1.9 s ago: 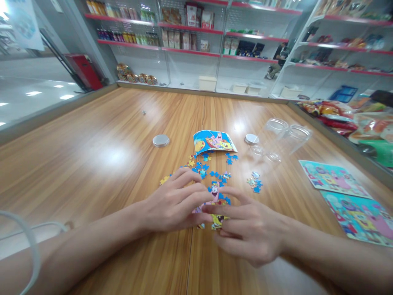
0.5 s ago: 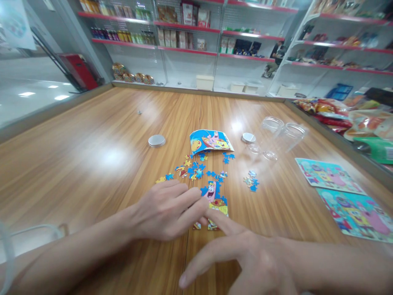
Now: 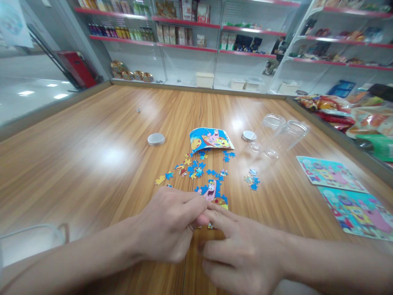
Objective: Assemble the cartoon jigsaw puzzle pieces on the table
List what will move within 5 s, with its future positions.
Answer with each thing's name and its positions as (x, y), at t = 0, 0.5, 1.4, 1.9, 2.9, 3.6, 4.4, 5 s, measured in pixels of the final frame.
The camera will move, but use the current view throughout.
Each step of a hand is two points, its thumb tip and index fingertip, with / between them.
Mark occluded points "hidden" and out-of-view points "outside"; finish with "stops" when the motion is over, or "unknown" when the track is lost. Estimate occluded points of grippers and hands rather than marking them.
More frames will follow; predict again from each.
left hand: (196, 216)/(194, 229) (219, 225)/(206, 221) (223, 226)/(203, 233) (188, 209)/(187, 193) (188, 213)/(186, 209) (204, 251)/(182, 240) (198, 260)/(203, 257) (203, 230)/(199, 241)
right hand: (216, 271)/(228, 271) outside/(225, 291) outside outside/(222, 293) (221, 260)/(210, 257) (205, 268)/(200, 269) (212, 270)/(185, 267) (221, 251)/(208, 255)

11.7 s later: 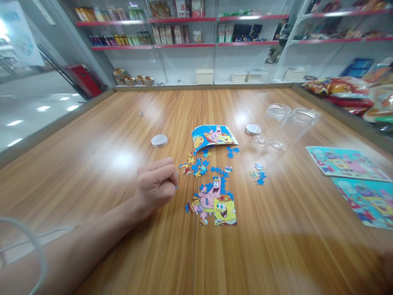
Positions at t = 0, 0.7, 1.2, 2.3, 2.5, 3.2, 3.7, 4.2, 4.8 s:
left hand: (171, 178)/(172, 189) (168, 175)/(173, 184) (186, 176)/(197, 178) (182, 164)/(185, 163) (183, 165)/(187, 164) unknown

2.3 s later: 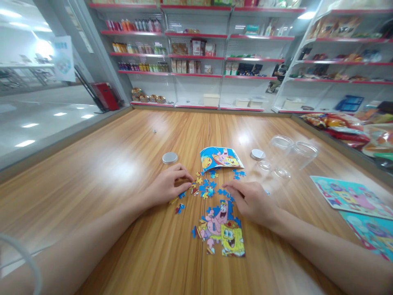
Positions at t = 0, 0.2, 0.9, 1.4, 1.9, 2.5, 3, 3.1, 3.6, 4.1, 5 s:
blue and white jigsaw piece: (235, 193) (235, 193) (235, 193) (234, 192) (233, 190) (233, 186) (231, 189) (226, 195) (222, 199) (223, 204) (221, 204)
right hand: (230, 188)/(224, 188) (242, 184)/(227, 180) outside/(183, 267) (218, 235)/(203, 217) (235, 194)/(236, 193) (232, 190)/(231, 185) (228, 190)/(229, 189) (225, 195)/(224, 194) (224, 201)/(221, 200) (227, 201)/(225, 204) (224, 201)/(223, 204)

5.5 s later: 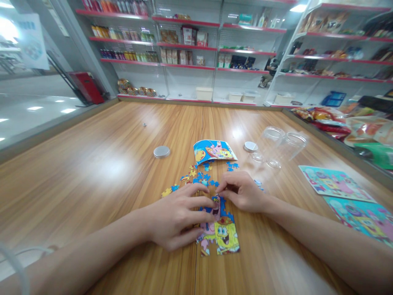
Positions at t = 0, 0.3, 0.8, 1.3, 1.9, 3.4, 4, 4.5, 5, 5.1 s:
left hand: (203, 232)/(222, 223) (203, 232)/(222, 222) (202, 212)/(212, 211) (205, 219)/(205, 192) (205, 220)/(205, 199) (206, 213)/(205, 205) (197, 200)/(193, 203) (195, 200)/(192, 203) (187, 201)/(187, 206) (187, 205)/(186, 210)
right hand: (220, 193)/(220, 196) (220, 193)/(219, 197) (219, 186)/(215, 187) (216, 203)/(206, 199) (211, 204)/(213, 206) (219, 201)/(213, 201) stops

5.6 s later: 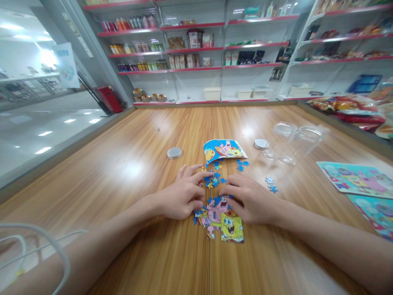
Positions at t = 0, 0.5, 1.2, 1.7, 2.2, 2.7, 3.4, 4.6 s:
left hand: (199, 204)/(199, 207) (214, 191)/(213, 195) (221, 234)/(232, 225) (220, 232)/(229, 224) (210, 209)/(221, 206) (204, 201)/(215, 204) (192, 175)/(200, 177) (205, 187)/(216, 184)
right hand: (227, 200)/(222, 198) (220, 208)/(225, 206) (236, 188)/(230, 190) (234, 197)/(231, 198) (234, 196)/(231, 199) (227, 196)/(224, 196) (234, 175)/(232, 177) (227, 190)/(224, 190)

